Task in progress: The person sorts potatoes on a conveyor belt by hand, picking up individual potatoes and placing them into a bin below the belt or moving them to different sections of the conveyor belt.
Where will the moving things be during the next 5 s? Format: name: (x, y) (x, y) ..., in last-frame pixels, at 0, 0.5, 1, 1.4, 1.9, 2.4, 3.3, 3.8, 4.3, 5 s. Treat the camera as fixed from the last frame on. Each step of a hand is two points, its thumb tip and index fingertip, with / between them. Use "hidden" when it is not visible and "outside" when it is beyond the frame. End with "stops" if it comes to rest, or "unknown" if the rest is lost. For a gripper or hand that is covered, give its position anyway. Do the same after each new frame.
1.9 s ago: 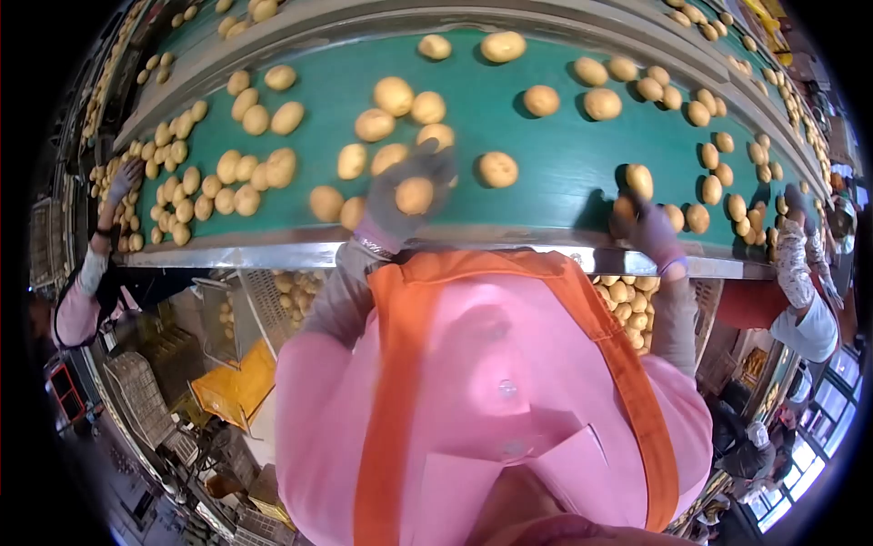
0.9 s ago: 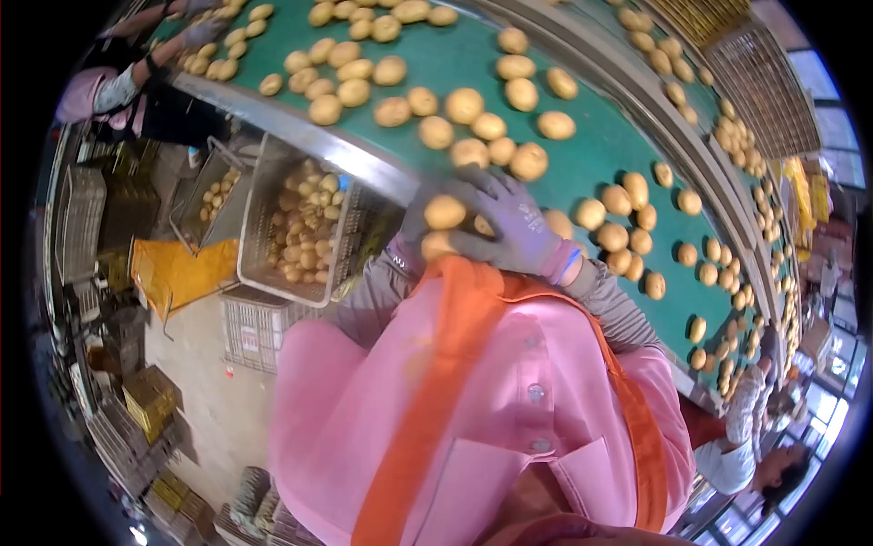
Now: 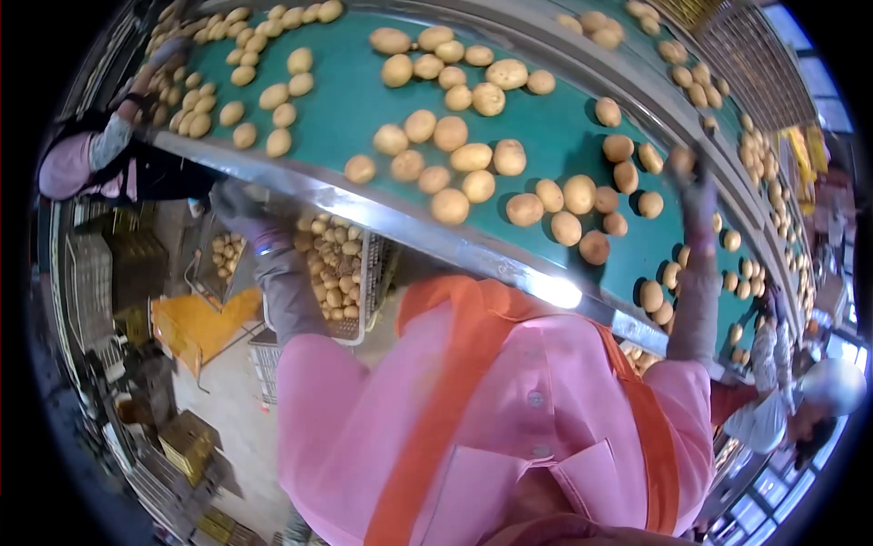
long yellow potato: (390, 41) (390, 41) (390, 41) (391, 42) outside hidden hidden hidden hidden hidden
yellow potato: (397, 70) (397, 70) (397, 60) outside outside hidden hidden hidden hidden hidden
left hand: (234, 184)/(225, 178) (476, 202)/(483, 171) (409, 79)/(412, 56) (382, 59)/(403, 33) outside (268, 111)/(275, 96) (196, 106)/(196, 95) (163, 117)/(163, 112) (145, 117)/(146, 111) (129, 115)/(128, 110)
right hand: (667, 173)/(685, 157) (514, 87)/(503, 53) (438, 13)/outside (459, 20)/(471, 11) (563, 187)/(591, 190) (342, 114)/(364, 96) (236, 44)/(246, 26) (227, 43)/(236, 27) (200, 7)/outside (150, 57)/(159, 48)

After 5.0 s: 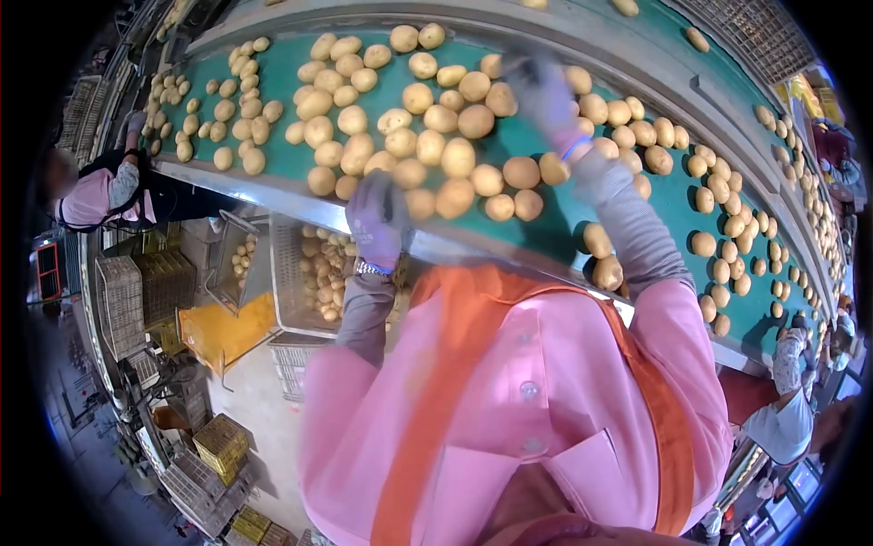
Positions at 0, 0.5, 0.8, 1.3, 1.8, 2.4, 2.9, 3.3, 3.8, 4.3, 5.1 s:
large yellow potato: hidden (311, 106) (311, 106) (317, 83) (306, 20) hidden hidden hidden hidden hidden hidden
oval yellow potato: hidden hidden hidden hidden hidden (199, 123) (199, 123) (199, 123) (199, 123) (156, 66) hidden
large yellow potato: hidden hidden hidden hidden hidden hidden hidden (158, 127) (158, 127) (158, 127) (173, 86)
left hand: (398, 191)/(388, 177) (332, 173)/(322, 159) (357, 161)/(351, 130) (303, 82)/(309, 68) (292, 39)/(303, 32) (238, 135)/(243, 120) (183, 148)/(183, 141) (184, 145)/(182, 135) (183, 150)/(186, 133) (151, 99)/(155, 93) (155, 102)/(158, 91)
right hand: (507, 83)/(513, 68) (461, 107)/(464, 89) (384, 151)/(389, 129) (374, 89)/(387, 70) (290, 139)/(321, 117) outside (305, 16)/(327, 2) (201, 108)/(203, 93) (226, 78)/(233, 70) (192, 48)/(204, 35) (172, 117)/(176, 106)

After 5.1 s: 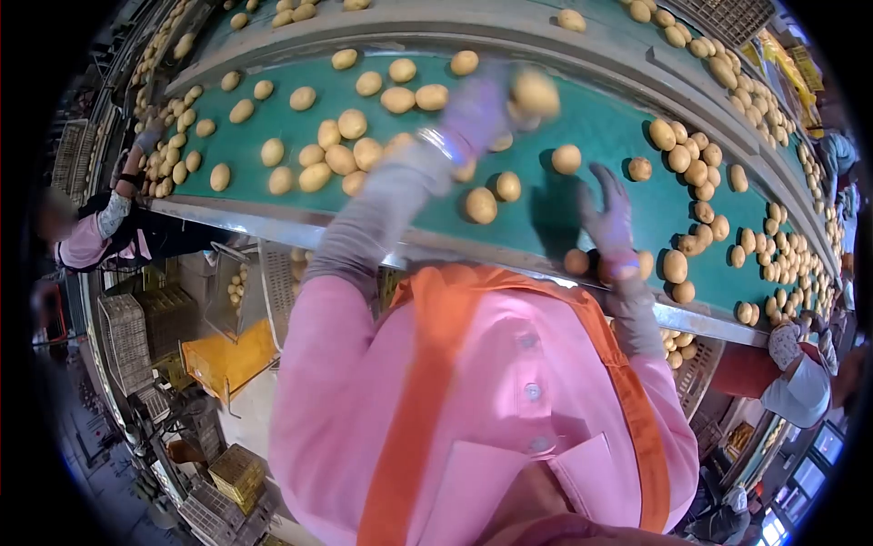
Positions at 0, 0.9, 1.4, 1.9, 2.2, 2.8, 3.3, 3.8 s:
oval yellow potato: (315, 177) (315, 177) (315, 177) (315, 177) (315, 177) (261, 107) hidden hidden
left hand: (525, 118)/(511, 88) (330, 188)/(329, 167) (258, 187)/(256, 176) (227, 184)/(223, 174) (207, 175)/(197, 162) (191, 144)/(198, 134) (173, 179)/(171, 171) (173, 151)/(176, 139)
right hand: (582, 184)/(593, 165) (415, 137)/(428, 111) (398, 159)/(388, 139) (313, 134)/(324, 112) (324, 117)/(337, 97) (230, 118)/(223, 99) (175, 149)/(176, 136) (162, 114)/(169, 95)

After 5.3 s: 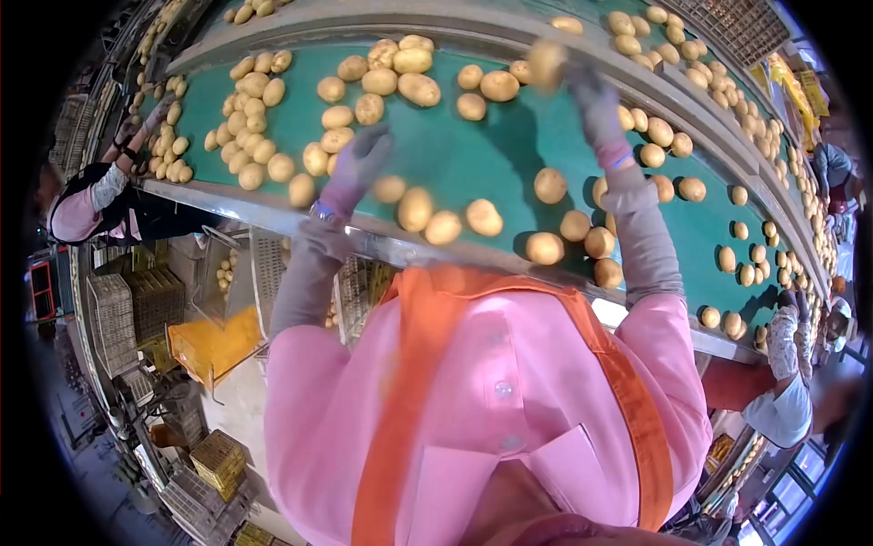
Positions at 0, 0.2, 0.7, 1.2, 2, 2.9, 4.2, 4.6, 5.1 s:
left hand: (389, 143)/(390, 128) (384, 172)/(381, 159) (302, 172)/(296, 158) (254, 167)/(249, 152) (203, 160)/(201, 148) (171, 160)/(169, 149) (136, 156)/(139, 149) (136, 156)/(135, 149) (129, 156)/(129, 150)
right hand: (556, 91)/(561, 66) (497, 90)/(498, 57) (409, 103)/(418, 73) (403, 65)/(410, 36) (384, 35)/(401, 33) (270, 50)/(291, 28) (239, 22)/(251, 18) (269, 48)/(295, 54) (184, 47)/(185, 41)

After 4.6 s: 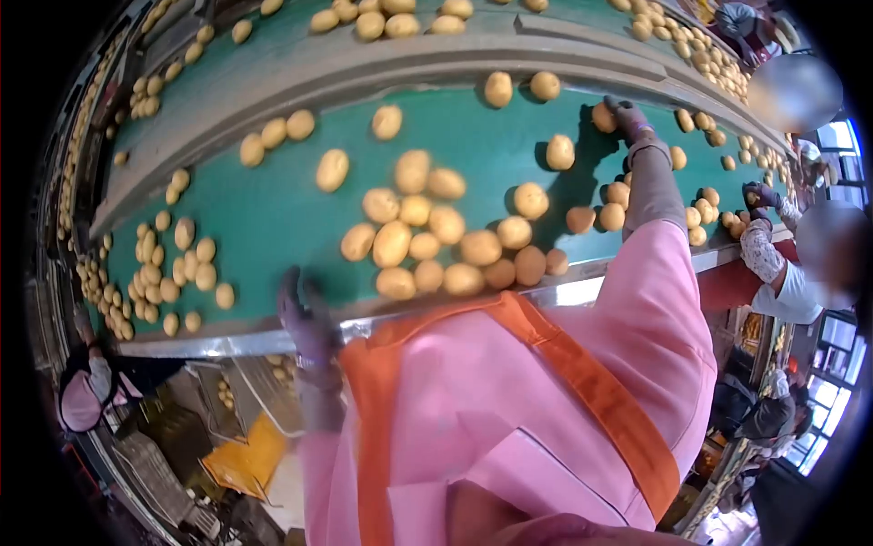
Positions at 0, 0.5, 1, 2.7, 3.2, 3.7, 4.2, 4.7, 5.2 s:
oval yellow potato: (331, 169) (331, 169) (331, 169) (192, 149) hidden hidden hidden hidden hidden
long yellow potato: hidden hidden hidden (145, 250) (145, 250) (102, 206) hidden hidden hidden
oval yellow potato: hidden hidden hidden hidden hidden (125, 286) (96, 259) hidden hidden
left hand: (307, 285)/(295, 271) (254, 294)/(245, 281) (212, 304)/(204, 291) (183, 241)/(182, 215) (139, 290)/(137, 277) (130, 311)/(129, 295) (106, 315)/(103, 306) (101, 326)/(98, 319) (100, 313)/(96, 301)
right hand: (604, 96)/(609, 106) (523, 41)/(525, 30) (382, 186)/(397, 160) (210, 149)/(205, 127) (147, 263)/(144, 239) (110, 230)/(118, 213) (109, 264)/(116, 237) (79, 285)/(77, 262) (91, 285)/(83, 273)

